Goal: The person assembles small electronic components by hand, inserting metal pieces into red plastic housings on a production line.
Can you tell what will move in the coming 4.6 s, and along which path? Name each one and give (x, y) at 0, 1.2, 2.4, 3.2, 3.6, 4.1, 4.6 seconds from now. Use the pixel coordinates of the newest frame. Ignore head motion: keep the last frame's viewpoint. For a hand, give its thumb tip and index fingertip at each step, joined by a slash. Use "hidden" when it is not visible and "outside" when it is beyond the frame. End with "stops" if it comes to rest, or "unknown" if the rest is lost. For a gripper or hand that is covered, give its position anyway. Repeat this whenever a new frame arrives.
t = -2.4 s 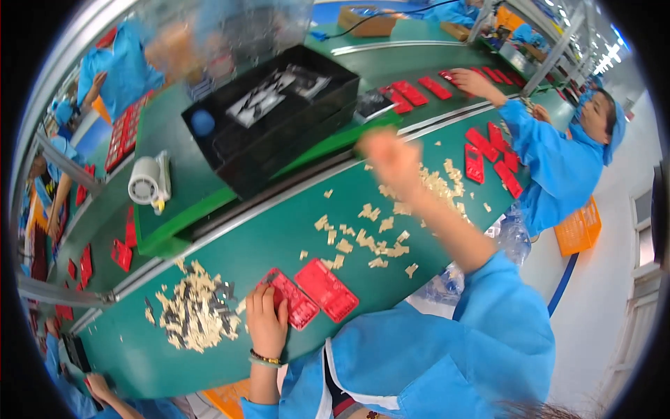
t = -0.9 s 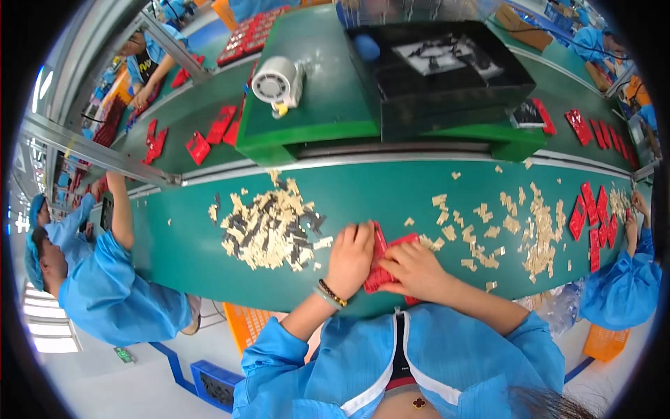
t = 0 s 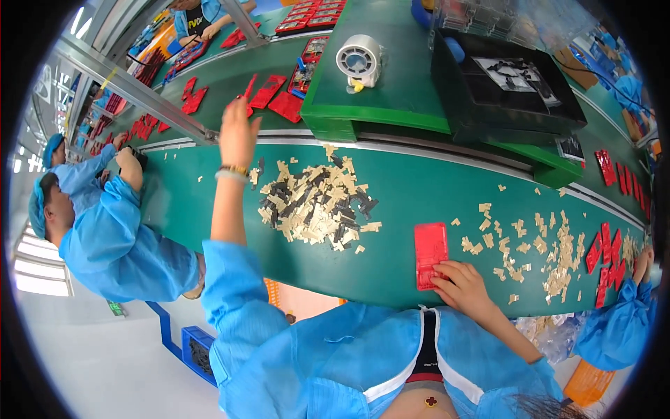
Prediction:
red plastic back cover: (431, 256) (426, 235) (507, 237) stops
red plastic back cover: hidden (425, 215) (482, 248) stops
red plastic housing: hidden (242, 103) (430, 260) stops
small black adhesive strip: hidden hidden hidden (359, 194) (406, 200) (436, 210) (433, 235)
left hand: (256, 118)/(245, 97) (237, 122)/(235, 107) (352, 208)/(349, 202) (362, 201)/(363, 198) (393, 204)/(393, 198) (425, 261)/(422, 238) (427, 239)/(428, 232)
right hand: (438, 292)/(435, 281) (379, 278)/(370, 246) (442, 290)/(440, 276) (368, 197)/(368, 194) (411, 202)/(412, 198) (443, 208)/(439, 204) (434, 245)/(436, 237)

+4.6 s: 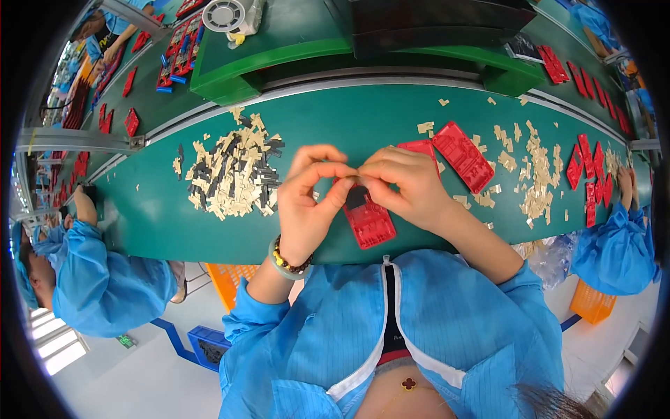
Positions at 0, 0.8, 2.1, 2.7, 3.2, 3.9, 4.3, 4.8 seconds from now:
small black adhesive strip: (356, 173) (360, 186) (355, 174) (356, 173) (350, 179) stops
left hand: (349, 179)/(350, 171) (347, 192)/(349, 178) (368, 220)/(356, 195) (370, 218)/(359, 194) (343, 190)/(341, 179) (369, 217)/(358, 191) stops
right hand: (362, 184)/(360, 174) (383, 155)/(377, 143) (360, 173)/(363, 171) (362, 170)/(366, 172) (357, 178)/(359, 174) (358, 172)/(362, 176) stops

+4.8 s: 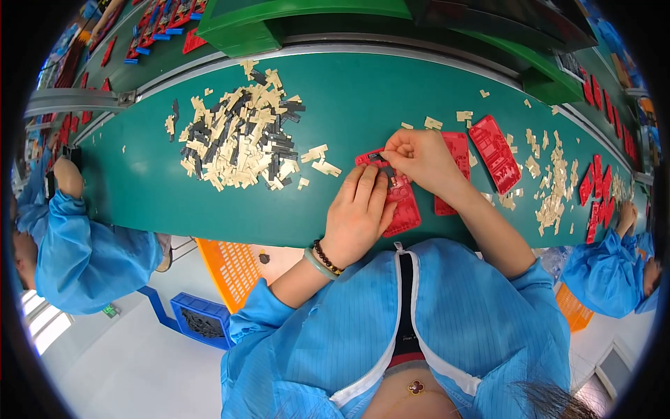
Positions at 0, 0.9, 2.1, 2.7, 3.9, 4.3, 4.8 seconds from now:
red plastic housing: hidden (184, 39) (191, 57) (363, 152) (373, 168) stops
left hand: (388, 201)/(384, 174) (392, 175)/(386, 145) (190, 73)/(187, 58) (360, 198)/(365, 184) (395, 190)/(404, 186) (406, 210)/(409, 207) (393, 204)/(404, 190)
right hand: (385, 154)/(388, 158) (410, 232)/(407, 212) (424, 182)/(417, 155) (400, 247)/(378, 232) (414, 188)/(410, 169) (414, 186)/(410, 175) (408, 204)/(421, 187)

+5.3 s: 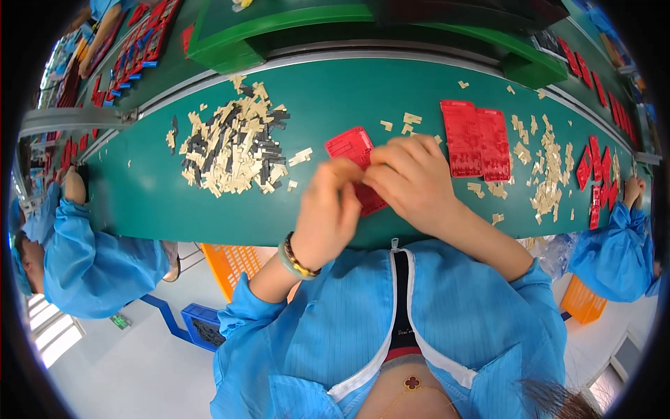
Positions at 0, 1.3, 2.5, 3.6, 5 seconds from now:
red plastic housing: hidden hidden hidden (347, 160) (376, 192)
small black adhesive strip: (362, 174) (349, 140) (356, 135) hidden hidden
left hand: (351, 189)/(355, 167) (362, 178)/(355, 155) (358, 188)/(355, 152) (341, 201)/(344, 187) (367, 166)/(371, 161)
right hand: (368, 182)/(376, 170) (350, 133)/(360, 133) (383, 213)/(381, 200) (389, 200)/(380, 166) (378, 159)/(377, 148)

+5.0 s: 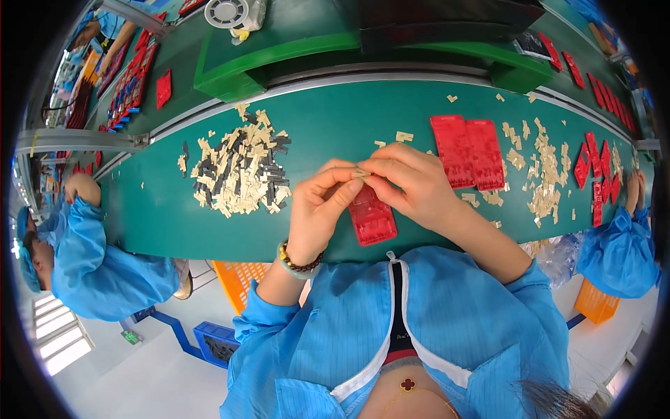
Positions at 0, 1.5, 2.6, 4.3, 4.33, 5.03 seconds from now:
red plastic housing: hidden hidden hidden (186, 105) (201, 122) (372, 209)
left hand: (360, 184)/(363, 179) (349, 183)/(358, 166) (368, 212)/(365, 188) (210, 139)/(207, 131) (237, 162)/(235, 150) (271, 178)/(266, 176)
right hand: (369, 176)/(366, 167) (383, 185)/(388, 177) (372, 175)/(375, 168) (387, 216)/(383, 187) (389, 213)/(389, 181) (400, 226)/(386, 205)

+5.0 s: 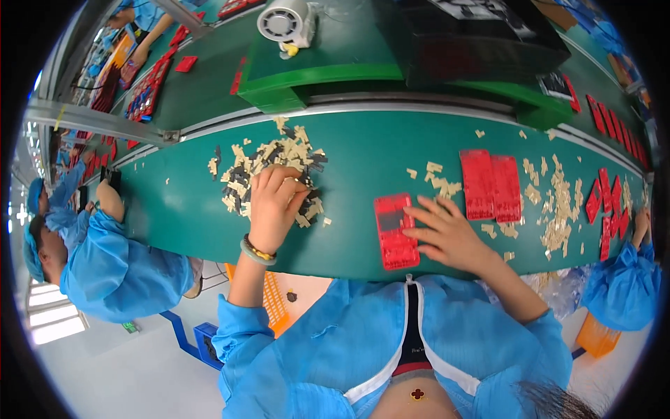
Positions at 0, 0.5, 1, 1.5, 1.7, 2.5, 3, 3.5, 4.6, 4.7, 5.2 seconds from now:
red plastic housing: (397, 231) (405, 226) (405, 226) (405, 226) (405, 226) (404, 225) (402, 226) (402, 226) (405, 228) (407, 228) (175, 78)
small black adhesive strip: (300, 180) (385, 209) (391, 203) (405, 214) (404, 210) (397, 197) (395, 193) (391, 193) hidden hidden hidden
left hand: (303, 193)/(299, 190) (383, 222)/(379, 213) (389, 207)/(389, 207) (402, 218)/(400, 210) (410, 245)/(412, 240) (387, 190)/(388, 172) (403, 240)/(399, 212) (400, 237)/(397, 212) (407, 215)/(402, 186) (406, 217)/(402, 187) (200, 101)/(186, 76)
right hand: (420, 249)/(409, 228) (386, 204)/(384, 199) (400, 204)/(400, 191) (413, 215)/(410, 214) (438, 180)/(442, 171) (407, 202)/(407, 191) (399, 189)/(403, 191) (398, 191)/(404, 192) (422, 266)/(417, 251) (424, 263)/(421, 252) (387, 241)/(374, 212)

